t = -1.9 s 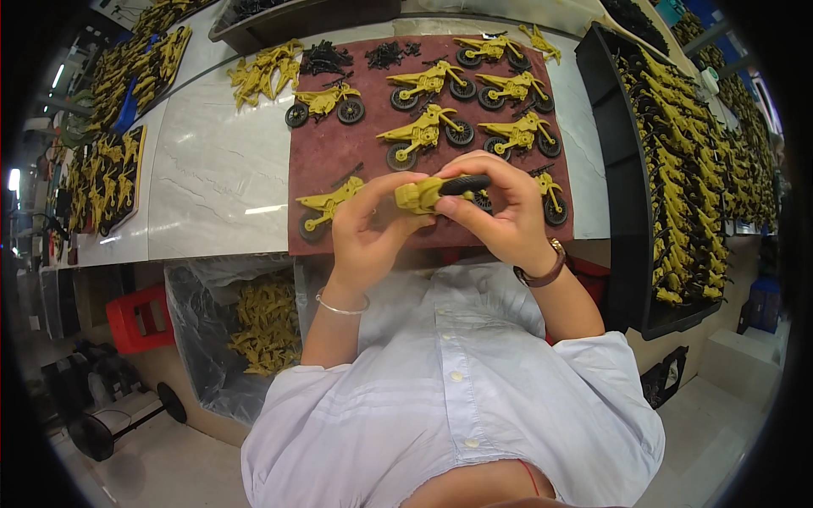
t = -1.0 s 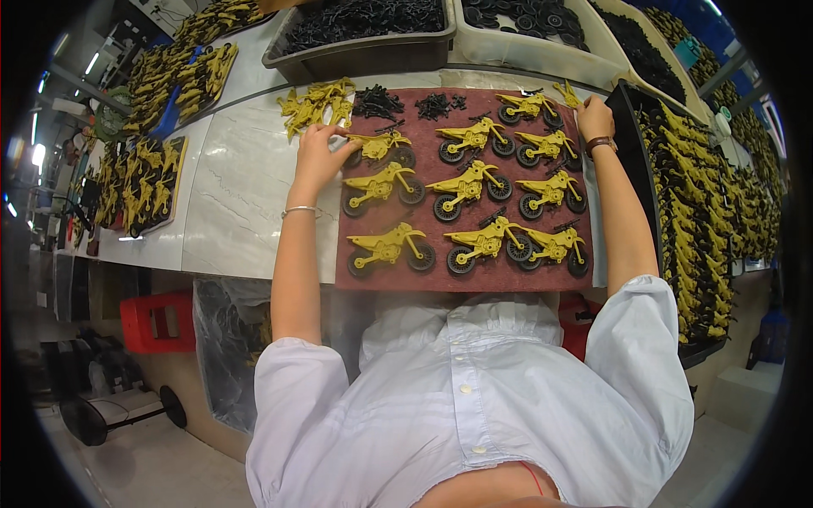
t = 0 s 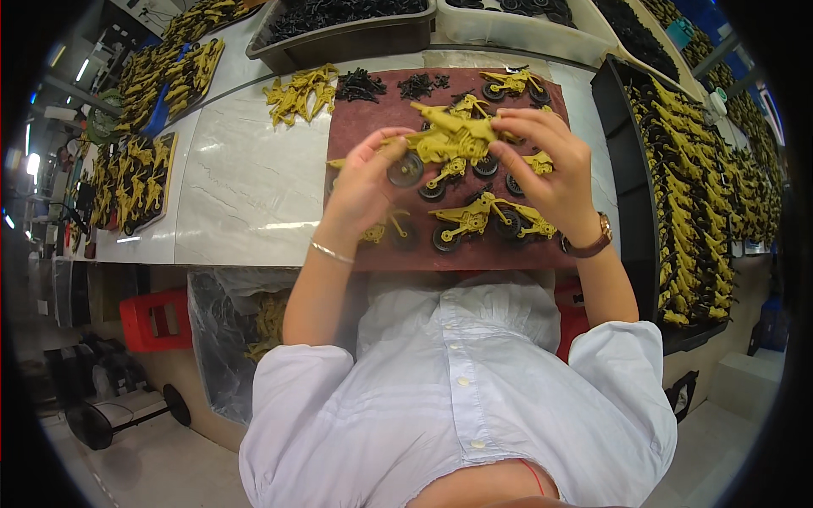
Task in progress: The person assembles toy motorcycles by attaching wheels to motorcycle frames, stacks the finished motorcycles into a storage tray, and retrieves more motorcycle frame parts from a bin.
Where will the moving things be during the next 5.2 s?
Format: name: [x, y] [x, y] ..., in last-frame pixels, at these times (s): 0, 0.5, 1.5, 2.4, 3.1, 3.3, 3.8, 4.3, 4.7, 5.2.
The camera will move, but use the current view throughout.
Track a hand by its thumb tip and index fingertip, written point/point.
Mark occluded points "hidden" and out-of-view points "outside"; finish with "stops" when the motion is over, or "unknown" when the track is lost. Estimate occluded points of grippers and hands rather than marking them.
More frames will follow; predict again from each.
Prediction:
yellow toy motorcycle: [438, 150] [469, 209] [472, 213] [504, 207] [501, 211] [514, 220] [519, 231] [503, 238] [483, 246] [492, 236]
yellow motorcycle frame half: [457, 128] [464, 195] [467, 207] hidden hidden hidden hidden hidden hidden hidden
left hand: [401, 144]/[414, 134] [418, 195]/[442, 183] [452, 213]/[458, 195] [481, 235]/[479, 210] [476, 236]/[476, 219] [485, 249]/[485, 231] [495, 261]/[492, 237] [500, 263]/[492, 209] [503, 264]/[503, 232] [468, 254]/[471, 223]
right hand: [501, 147]/[504, 126] [499, 203]/[498, 184] [500, 218]/[505, 192] [513, 231]/[517, 202] [499, 231]/[503, 204] [505, 247]/[506, 211] [515, 251]/[513, 221] [488, 258]/[489, 234] [482, 264]/[482, 237] [499, 262]/[509, 220]

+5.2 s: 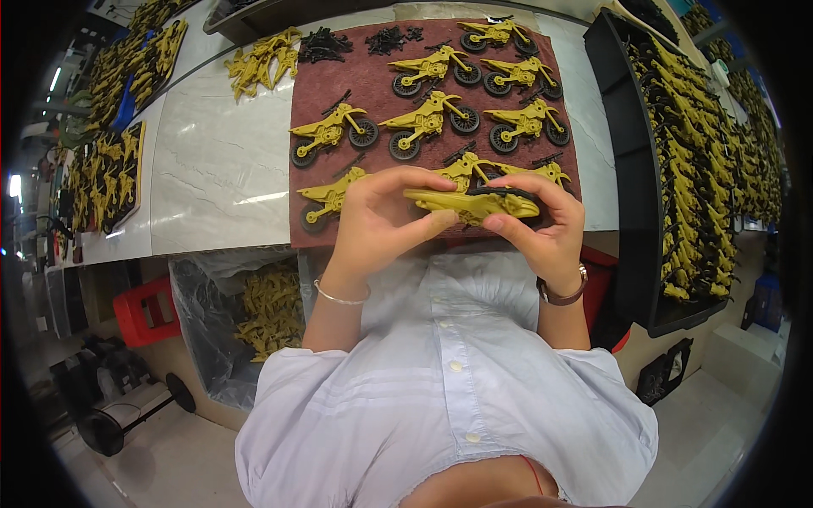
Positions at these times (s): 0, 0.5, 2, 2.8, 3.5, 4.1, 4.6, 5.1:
yellow toy motorcycle: [470, 206] [473, 206] [411, 176] [476, 191] [462, 180] [702, 140] [691, 123] [697, 136]
yellow toy motorcycle: [462, 171] [462, 171] [462, 171] [497, 190] [473, 160] [713, 156] [701, 136] [709, 150]
yellow toy motorcycle: [527, 122] [527, 122] [527, 122] [528, 120] [506, 150] [724, 199] [703, 158] [689, 166]
yellow toy motorcycle: [542, 175] [542, 175] [536, 184] [524, 148] [510, 169] [715, 213] [700, 174] [694, 184]
left hand: [446, 224]/[449, 188] [470, 239]/[473, 195] [414, 179]/[415, 150] [469, 225]/[474, 146] [448, 199]/[451, 148] [697, 164]/[700, 121] [684, 137]/[693, 115] [688, 157]/[690, 134]
right hand: [483, 232]/[494, 183] [488, 226]/[507, 171] [548, 197]/[575, 165] [525, 145]/[552, 95] [533, 173]/[536, 157] [712, 228]/[726, 198] [700, 192]/[707, 158] [697, 198]/[707, 176]

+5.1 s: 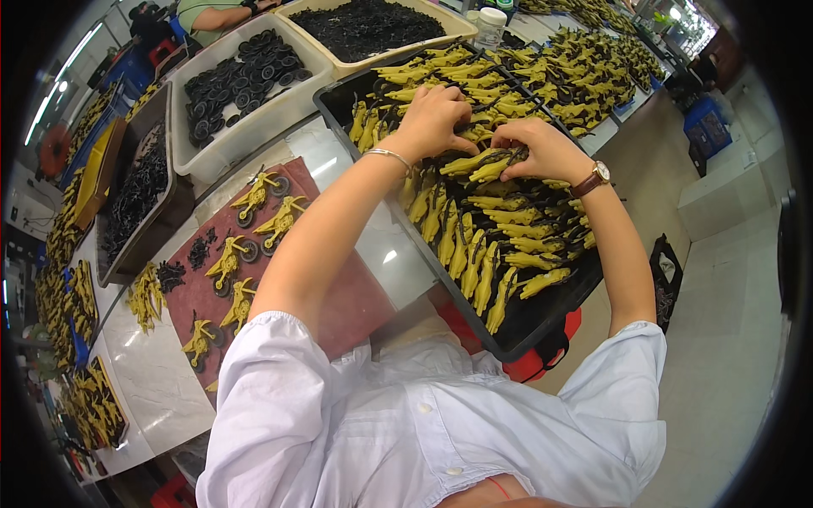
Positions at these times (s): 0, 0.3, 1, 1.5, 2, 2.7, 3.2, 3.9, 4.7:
yellow toy motorcycle: [473, 117] [474, 119] [489, 123] [479, 132] [482, 132] [482, 134] [474, 125] [465, 109] hidden
yellow toy motorcycle: [473, 131] [474, 132] [486, 135] [478, 142] [486, 146] [482, 154] [468, 137] [468, 137] hidden
yellow toy motorcycle: [471, 161] [473, 163] [498, 152] [496, 158] [495, 157] [490, 162] [488, 157] [479, 139] hidden
left hand: [474, 148]/[462, 125] [473, 134]/[469, 122] [491, 134]/[481, 126] [450, 165]/[444, 153] [459, 157]/[455, 145] [461, 161]/[457, 151] [446, 133]/[454, 118] [437, 130]/[444, 118] [378, 117]/[380, 103]
right hand: [506, 178]/[501, 148] [507, 180]/[505, 151] [507, 167]/[512, 143] [511, 171]/[513, 149] [516, 167]/[515, 147] [507, 182]/[508, 161] [513, 177]/[513, 139] [495, 115]/[480, 94] [482, 115]/[474, 101]

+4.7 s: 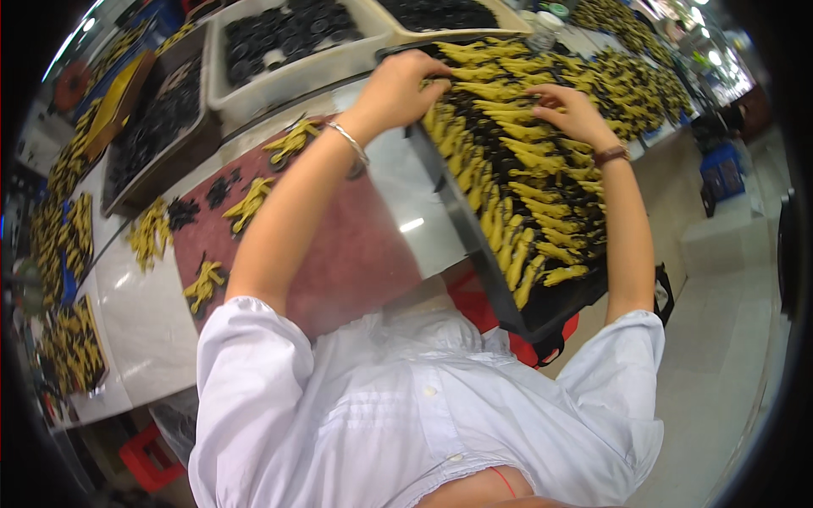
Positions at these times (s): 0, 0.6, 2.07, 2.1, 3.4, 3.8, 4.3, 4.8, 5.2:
yellow toy motorcycle: [252, 203] [265, 193] [277, 180] [290, 169] [565, 176] [566, 176] [576, 183] [563, 175] [564, 177]
yellow toy motorcycle: [260, 247] [260, 247] [277, 204] [291, 192] [563, 195] [564, 195] [572, 197] [560, 190] [563, 193]
yellow toy motorcycle: [292, 140] [292, 140] [360, 99] [407, 95] [573, 214] [573, 215] [576, 214] [567, 212] [566, 212]
yellow toy motorcycle: [320, 170] [320, 171] [365, 124] [415, 122] [583, 231] [582, 231] [582, 230] stops
left hand: [445, 87]/[448, 74] [256, 197]/[248, 189] [287, 220]/[276, 176] [294, 202]/[283, 156] [545, 200]/[546, 183] [546, 196]/[546, 183] [567, 198]/[561, 183] [543, 176]/[545, 169] [536, 188]/[550, 173]
right hand: [535, 109]/[529, 94] [334, 168]/[322, 153] [398, 134]/[373, 100] [440, 129]/[415, 88] [589, 236]/[593, 207] [589, 239]/[594, 211] [588, 232]/[600, 200] [583, 231]/[595, 197] [581, 232]/[588, 200]

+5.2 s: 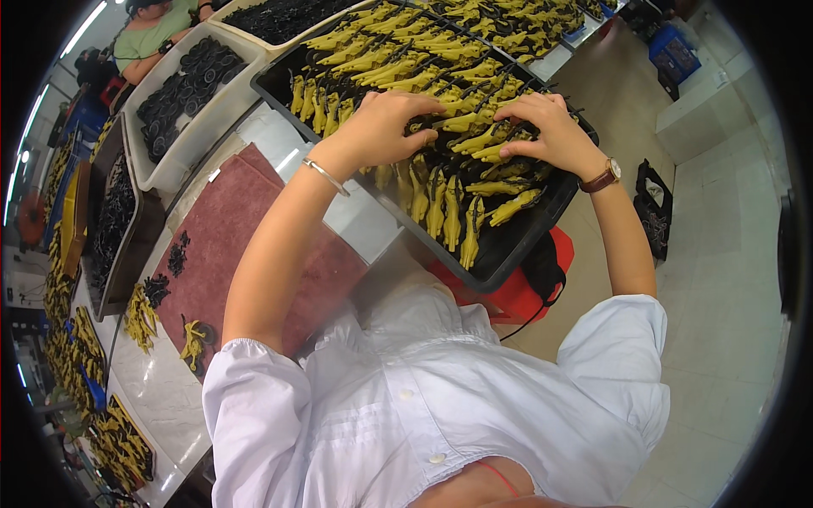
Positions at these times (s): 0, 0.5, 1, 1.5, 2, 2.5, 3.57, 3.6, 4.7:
yellow toy motorcycle: [194, 342] [194, 342] [189, 348] [246, 245] [524, 140] [527, 155] [532, 146] [532, 146] hidden
yellow toy motorcycle: [228, 377] [228, 377] [226, 381] [331, 313] [527, 191] [526, 188] [527, 180] [527, 180] hidden
left hand: [431, 133]/[441, 111] [166, 275]/[159, 261] [205, 346]/[195, 335] [256, 246]/[252, 225] [516, 160]/[504, 140] [506, 179]/[496, 162] [514, 154]/[518, 129] [514, 153]/[518, 126] [293, 451]/[279, 469]
right hand: [506, 155]/[500, 120] [366, 286]/[350, 261] [240, 375]/[219, 360] [372, 306]/[352, 289] [556, 191]/[547, 159] [557, 185]/[563, 171] [551, 166]/[551, 155] [551, 167]/[549, 155] [276, 318]/[271, 315]

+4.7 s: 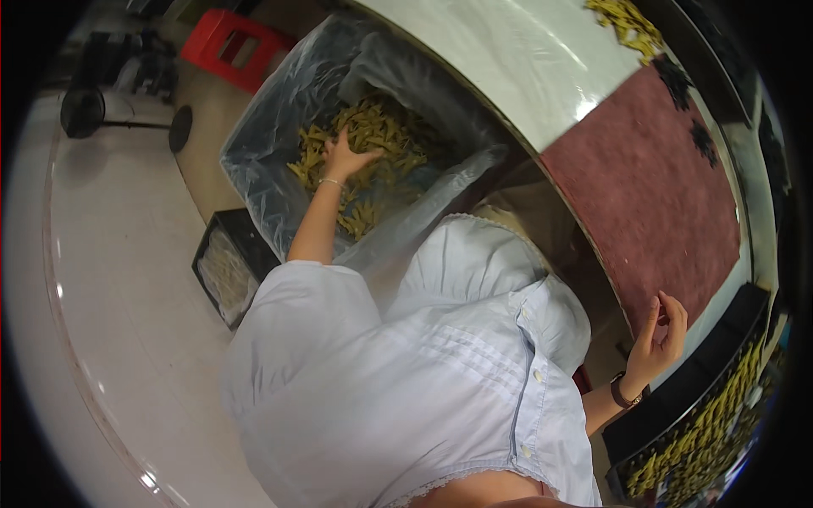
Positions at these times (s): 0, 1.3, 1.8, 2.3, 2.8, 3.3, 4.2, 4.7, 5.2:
left hand: [379, 155]/[344, 128] [374, 202]/[349, 186] [386, 213]/[366, 200] [403, 201]/[358, 186] [405, 193]/[361, 188] [379, 215]/[371, 202] [396, 212]/[384, 164] [399, 203]/[387, 172] [406, 219]/[405, 190]
right hand: [657, 302]/[662, 297] [662, 253]/[670, 239] [662, 250]/[668, 235] [661, 248]/[664, 233] [660, 246]/[665, 233] [661, 249]/[664, 237] [659, 248]/[663, 237] [657, 242]/[661, 232] [653, 242]/[658, 232]

